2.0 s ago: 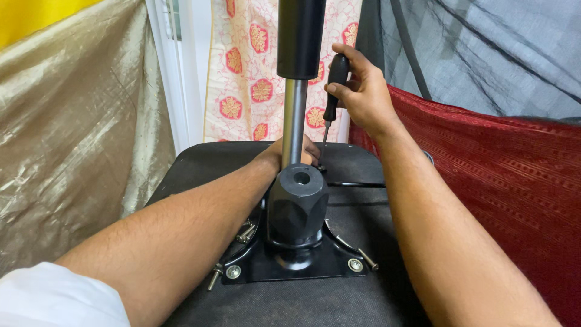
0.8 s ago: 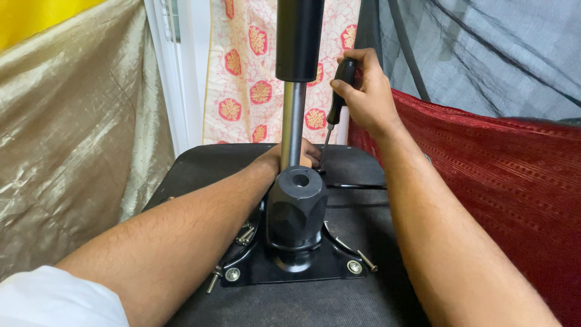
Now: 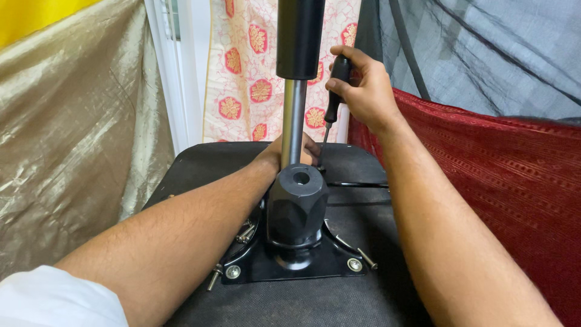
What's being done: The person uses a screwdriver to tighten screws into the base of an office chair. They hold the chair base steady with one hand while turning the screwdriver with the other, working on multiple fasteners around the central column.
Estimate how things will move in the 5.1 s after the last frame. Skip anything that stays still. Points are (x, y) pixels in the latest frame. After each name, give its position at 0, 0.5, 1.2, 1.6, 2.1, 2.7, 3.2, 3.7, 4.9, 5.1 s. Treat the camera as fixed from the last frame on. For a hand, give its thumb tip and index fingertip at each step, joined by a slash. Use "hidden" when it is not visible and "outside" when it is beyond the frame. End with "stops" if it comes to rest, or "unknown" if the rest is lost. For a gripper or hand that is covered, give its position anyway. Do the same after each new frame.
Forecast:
right hand: (327, 83)/(330, 52) (328, 82)/(343, 55) (332, 84)/(351, 54) (327, 90)/(330, 52) (330, 82)/(349, 56) (329, 84)/(347, 57) (329, 87)/(330, 51) (331, 88)/(343, 58) (326, 90)/(337, 63) (322, 84)/(336, 59)

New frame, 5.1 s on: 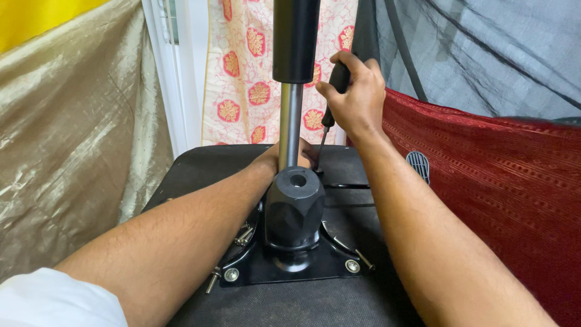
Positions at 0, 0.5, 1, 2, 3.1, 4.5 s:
right hand: (321, 86)/(336, 61) (322, 90)/(324, 57) (325, 87)/(327, 57) (331, 82)/(331, 56) (336, 87)/(347, 58) (340, 86)/(358, 56)

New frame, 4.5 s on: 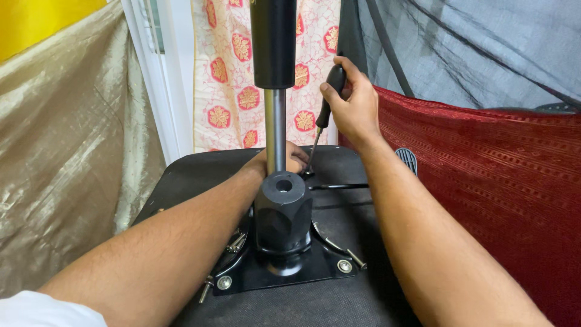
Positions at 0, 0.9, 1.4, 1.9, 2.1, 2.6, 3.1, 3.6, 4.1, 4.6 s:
black-handled screwdriver: (325, 114) (309, 118) (311, 117) (317, 117) (318, 118) (325, 116) (313, 115) (308, 119) (315, 119) (327, 122)
right hand: (323, 90)/(338, 60) (298, 96)/(307, 60) (305, 96)/(312, 61) (309, 98)/(314, 65) (314, 95)/(317, 62) (315, 88)/(330, 66) (305, 97)/(306, 60) (301, 110)/(305, 60) (305, 103)/(321, 63) (321, 106)/(349, 75)

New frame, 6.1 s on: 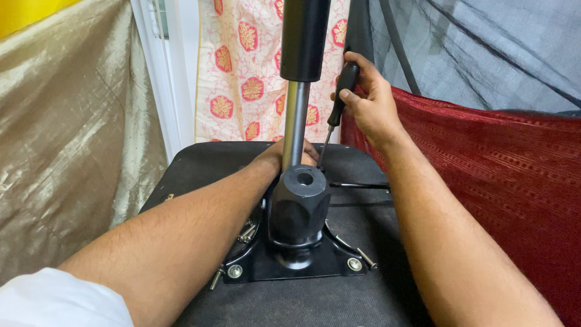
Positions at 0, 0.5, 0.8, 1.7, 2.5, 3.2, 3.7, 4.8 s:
right hand: (340, 92)/(344, 52) (339, 96)/(352, 62) (340, 96)/(354, 57) (331, 94)/(339, 56) (330, 97)/(332, 55) (338, 99)/(338, 61) (337, 97)/(339, 59) (332, 98)/(336, 66)

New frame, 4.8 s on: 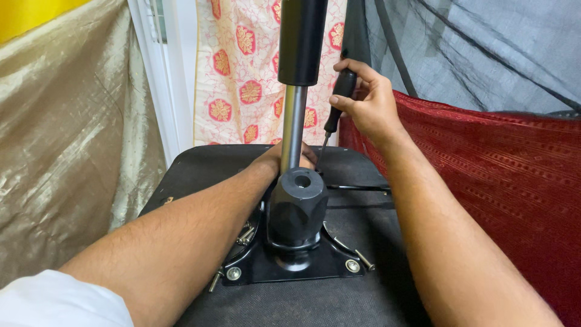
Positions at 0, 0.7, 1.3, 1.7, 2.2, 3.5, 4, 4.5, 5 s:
right hand: (331, 100)/(335, 69) (343, 97)/(348, 59) (329, 99)/(336, 61) (335, 98)/(341, 62) (336, 96)/(357, 70) (339, 101)/(353, 68) (327, 108)/(332, 66) (325, 103)/(337, 66) (336, 106)/(348, 67)

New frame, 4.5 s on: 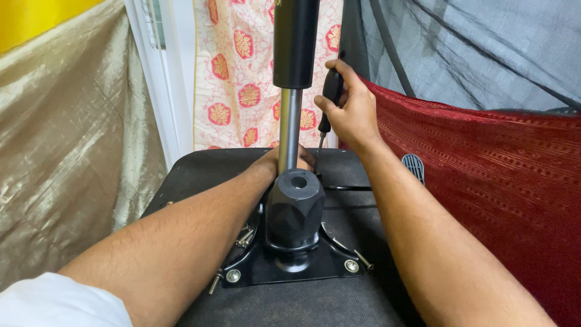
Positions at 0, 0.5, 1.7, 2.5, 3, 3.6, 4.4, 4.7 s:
black-handled screwdriver: (326, 118) (333, 119) (333, 121) (339, 119) (330, 118) (332, 121) (341, 120) (330, 119)
right hand: (320, 105)/(331, 69) (331, 108)/(342, 69) (332, 102)/(334, 65) (335, 103)/(350, 73) (333, 104)/(332, 65) (335, 106)/(334, 70) (347, 103)/(355, 68) (329, 102)/(333, 64)

